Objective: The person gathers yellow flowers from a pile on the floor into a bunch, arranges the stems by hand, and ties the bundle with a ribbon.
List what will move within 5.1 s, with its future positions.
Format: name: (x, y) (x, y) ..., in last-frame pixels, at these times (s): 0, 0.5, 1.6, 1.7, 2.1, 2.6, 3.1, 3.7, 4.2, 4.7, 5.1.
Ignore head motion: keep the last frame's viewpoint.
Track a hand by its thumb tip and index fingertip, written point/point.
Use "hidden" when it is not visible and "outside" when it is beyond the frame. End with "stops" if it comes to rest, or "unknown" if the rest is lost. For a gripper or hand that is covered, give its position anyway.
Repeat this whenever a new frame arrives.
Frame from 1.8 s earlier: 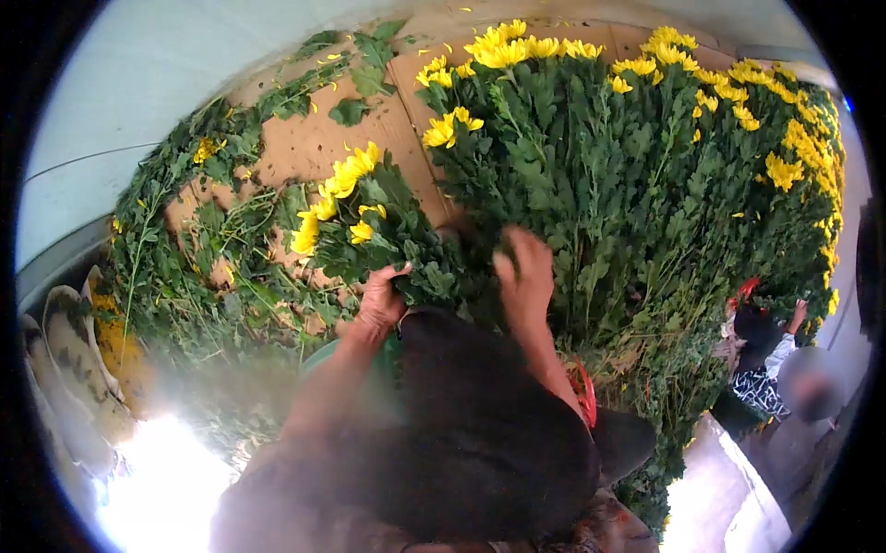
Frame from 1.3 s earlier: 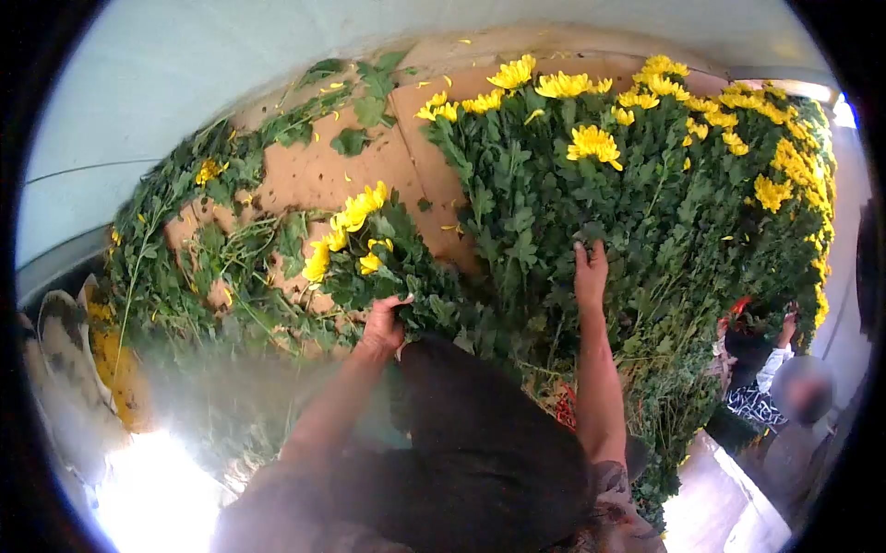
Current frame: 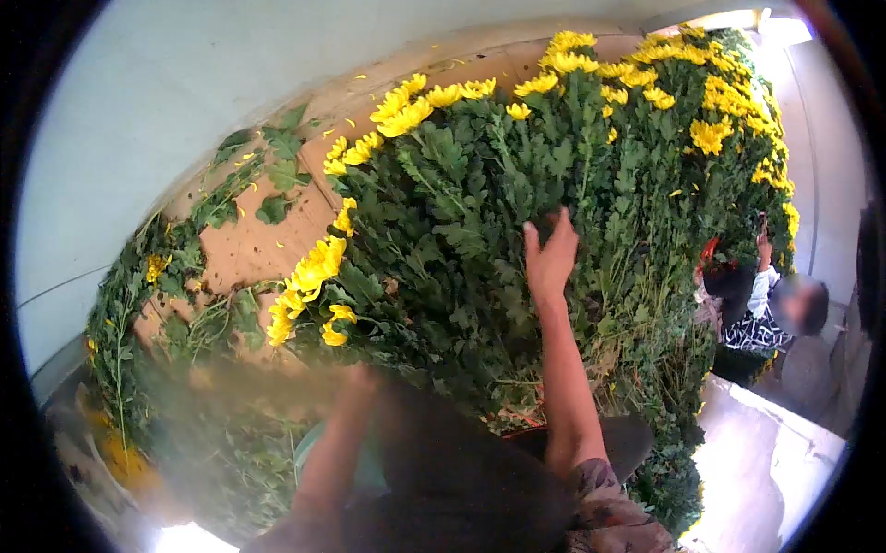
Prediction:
bunch of yellow flowers: (367, 321) (371, 306) (403, 263) (409, 260) (390, 263) (397, 289) (399, 301) (390, 322) (378, 330) (353, 330) (356, 328)
left hand: (366, 342)/(371, 333) (372, 332)/(375, 322) (419, 293)/(421, 270) (419, 299)/(420, 277) (398, 294)/(400, 283) (422, 333)/(418, 310) (406, 353)/(420, 342) (409, 359)/(414, 329) (382, 363)/(387, 342) (341, 352)/(344, 338) (362, 363)/(359, 346)
right hand: (519, 231)/(541, 212) (536, 237)/(552, 213) (483, 252)/(499, 212) (515, 205)/(536, 182) (504, 282)/(504, 247) (456, 353)/(458, 321) (460, 313)/(461, 307) (446, 343)/(446, 335) (456, 328)/(453, 311) (487, 306)/(496, 278) (609, 275)/(626, 256)

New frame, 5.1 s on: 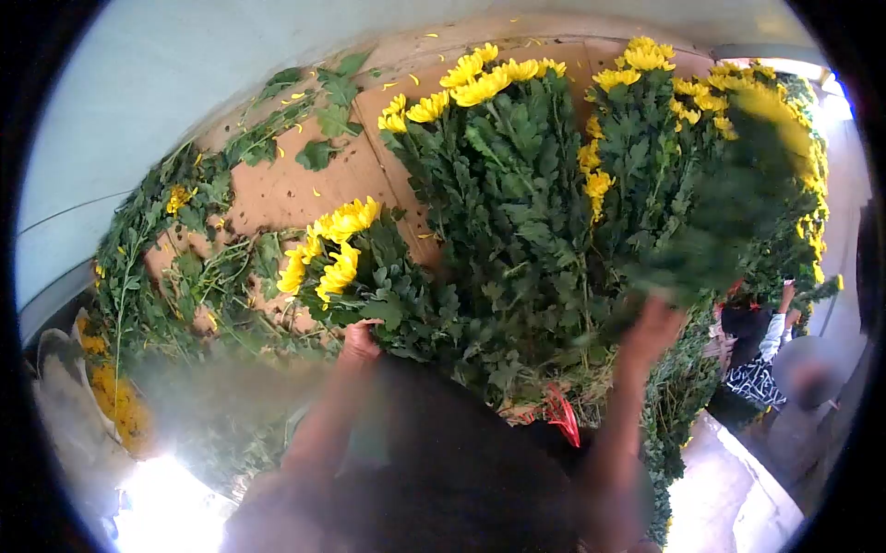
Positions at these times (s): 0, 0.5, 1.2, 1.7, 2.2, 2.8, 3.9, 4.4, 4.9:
bunch of yellow flowers: (381, 293) (400, 285) (402, 285) (406, 253) (447, 264) (414, 265) (440, 265) (619, 301) hidden
left hand: (381, 331)/(380, 311) (407, 331)/(406, 306) (407, 322)/(406, 306) (418, 263)/(425, 259) (417, 266)/(428, 257) (406, 301)/(411, 286) (421, 305)/(425, 282) (570, 324)/(574, 278) unknown
right hand: (653, 294)/(672, 280) (548, 235)/(579, 215) (528, 244)/(556, 211) (551, 314)/(558, 288) (503, 350)/(491, 323) (456, 354)/(459, 327) (491, 330)/(504, 284) (597, 427)/(667, 355) unknown

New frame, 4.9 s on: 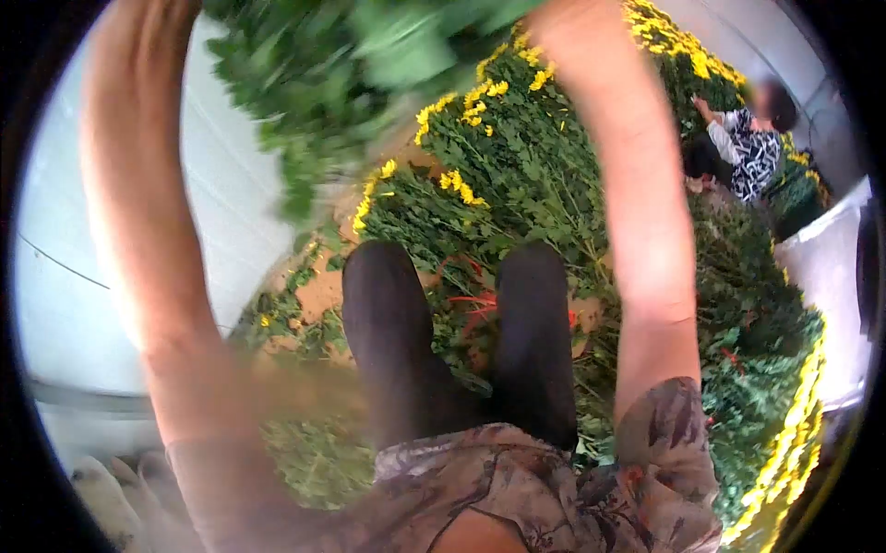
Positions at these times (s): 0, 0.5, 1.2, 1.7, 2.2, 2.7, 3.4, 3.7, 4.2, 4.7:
bunch of yellow flowers: (353, 62) (432, 311) (490, 308) (472, 319) (466, 321) (476, 298) (404, 234) (403, 230) (412, 233) (340, 250)
red ribbon: hidden hidden hidden hidden hidden hidden (529, 311) (580, 285) (611, 310) (475, 254)
left hand: outside (393, 312)/(407, 284) (486, 328)/(487, 279) (458, 360)/(453, 272) (447, 371)/(462, 287) (422, 349)/(413, 279) (365, 299)/(373, 308) (370, 284)/(377, 294) (373, 281)/(381, 292) (332, 317)/(342, 312)
right hand: (389, 31)/outside (417, 368)/(407, 347) (510, 411)/(505, 371) (503, 342)/(498, 283) (508, 324)/(498, 283) (473, 396)/(464, 359) (540, 298)/(531, 310) (575, 291)/(569, 295) (641, 314)/(636, 312) (451, 290)/(437, 287)

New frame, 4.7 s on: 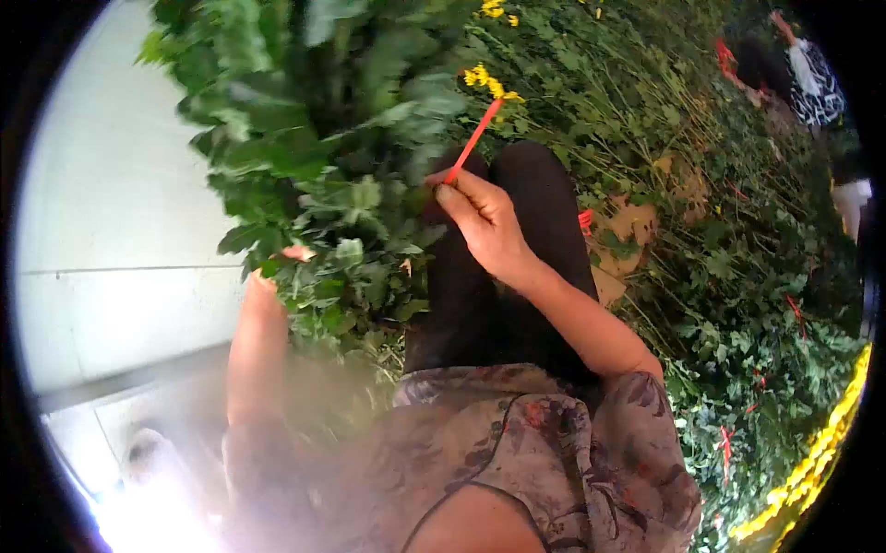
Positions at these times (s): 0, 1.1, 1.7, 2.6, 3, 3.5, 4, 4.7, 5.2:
bunch of yellow flowers: (318, 166) (481, 234) (480, 232) (474, 234) (485, 228) stops
red ribbon: (471, 145) (557, 188) (508, 182) (519, 147) (512, 181) (491, 159) (495, 185) (497, 205) (496, 214)
left hand: (317, 242)/(332, 234) (532, 222)/(507, 160) (505, 211)/(509, 186) (513, 206)/(505, 192) (491, 173)/(493, 179) (481, 145)/(491, 166) (487, 165)/(489, 152) (486, 164)/(474, 178) (503, 189)/(494, 191)
right hand: (441, 194)/(425, 192) (549, 211)/(541, 212) (494, 160)/(488, 166) (504, 151)/(498, 153) (525, 167)/(512, 170) (507, 198)/(502, 173) (519, 163)/(514, 160) (544, 232)/(543, 224) (535, 238)/(542, 234)

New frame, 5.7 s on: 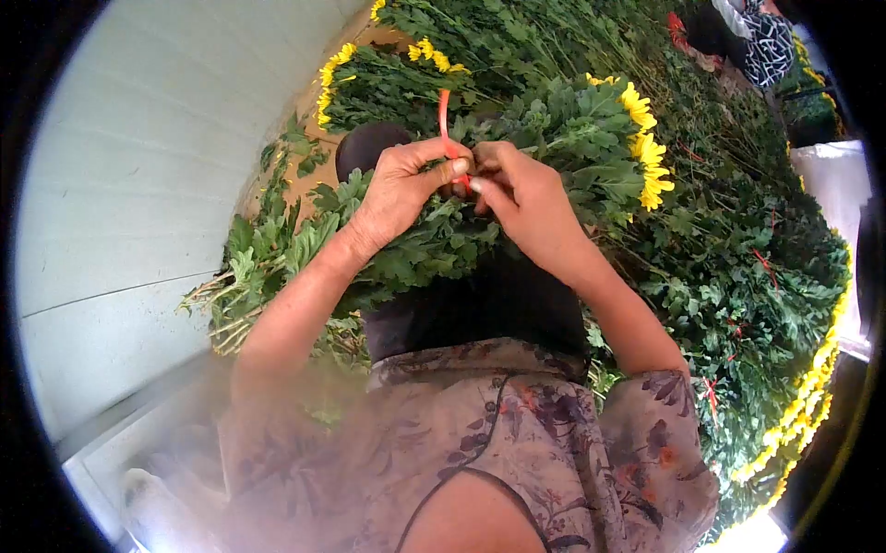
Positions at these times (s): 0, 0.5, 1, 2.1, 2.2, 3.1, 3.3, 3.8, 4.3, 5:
bunch of yellow flowers: (457, 207) (458, 212) (465, 207) (459, 211) (462, 214) (456, 218) (424, 213) (490, 151) (688, 211) (783, 461)
red ribbon: (458, 169) (464, 183) (482, 166) (469, 159) (470, 163) (473, 194) (455, 197) (634, 196) (757, 215) (698, 477)
left hand: (465, 168)/(472, 166) (461, 164)/(462, 156) (474, 173)/(469, 140) (442, 193)/(461, 171) (448, 184)/(456, 166) (454, 203)/(451, 188) (448, 228)/(421, 154) (541, 211)/(561, 154) (283, 217)/(280, 182) (439, 135)/(447, 118)
right hand: (479, 182)/(481, 164) (494, 201)/(507, 191) (482, 185)/(493, 182) (483, 190)/(486, 181) (479, 195)/(484, 186) (531, 200)/(547, 197) (541, 232)/(549, 221) (614, 186)/(564, 166) (723, 246)/(698, 203) unknown

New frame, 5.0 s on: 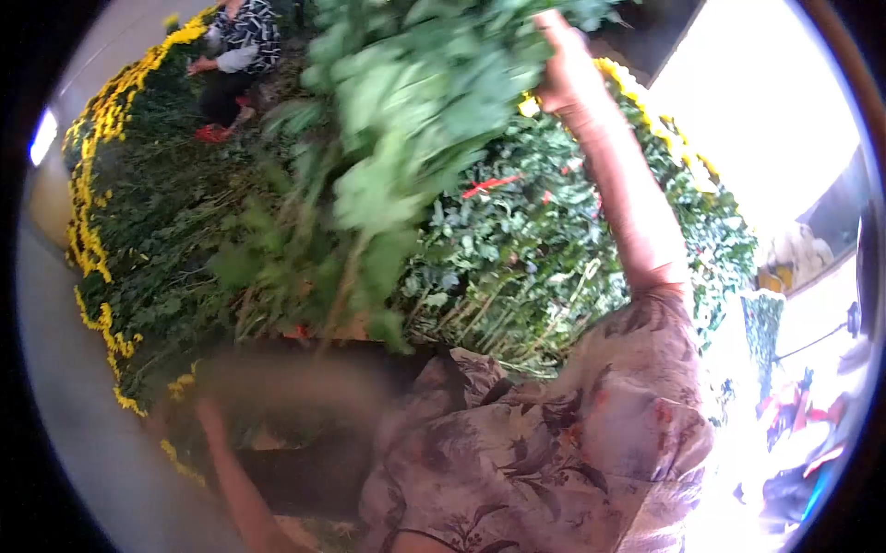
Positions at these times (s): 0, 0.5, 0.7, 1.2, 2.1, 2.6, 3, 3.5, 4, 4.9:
bunch of yellow flowers: (422, 90) (603, 222) (596, 215) (578, 230) hidden hidden hidden hidden hidden hidden
red ribbon: (485, 199) (617, 211) (594, 207) (598, 202) hidden hidden hidden hidden hidden hidden
bunch of yellow flowers: hidden hidden hidden hidden (216, 466) (236, 493) (225, 476) (243, 492) stops
left hand: (217, 395)/(206, 384) (242, 397)/(236, 391) (242, 403)/(238, 399) (238, 413)/(227, 402) (221, 462)/(232, 460) (233, 479)/(232, 471) (226, 474)/(226, 463) (237, 480)/(239, 472) (254, 468)/(251, 468) (249, 480)/(249, 474)
right hand: outside/(500, 12) (601, 235)/(604, 230) (588, 232)/(592, 230) (581, 289)/(596, 295) (230, 395)/(217, 389) (227, 409)/(215, 401) (244, 423)/(233, 426) (247, 418)/(242, 414) (251, 427)/(245, 431) (250, 417)/(243, 418)

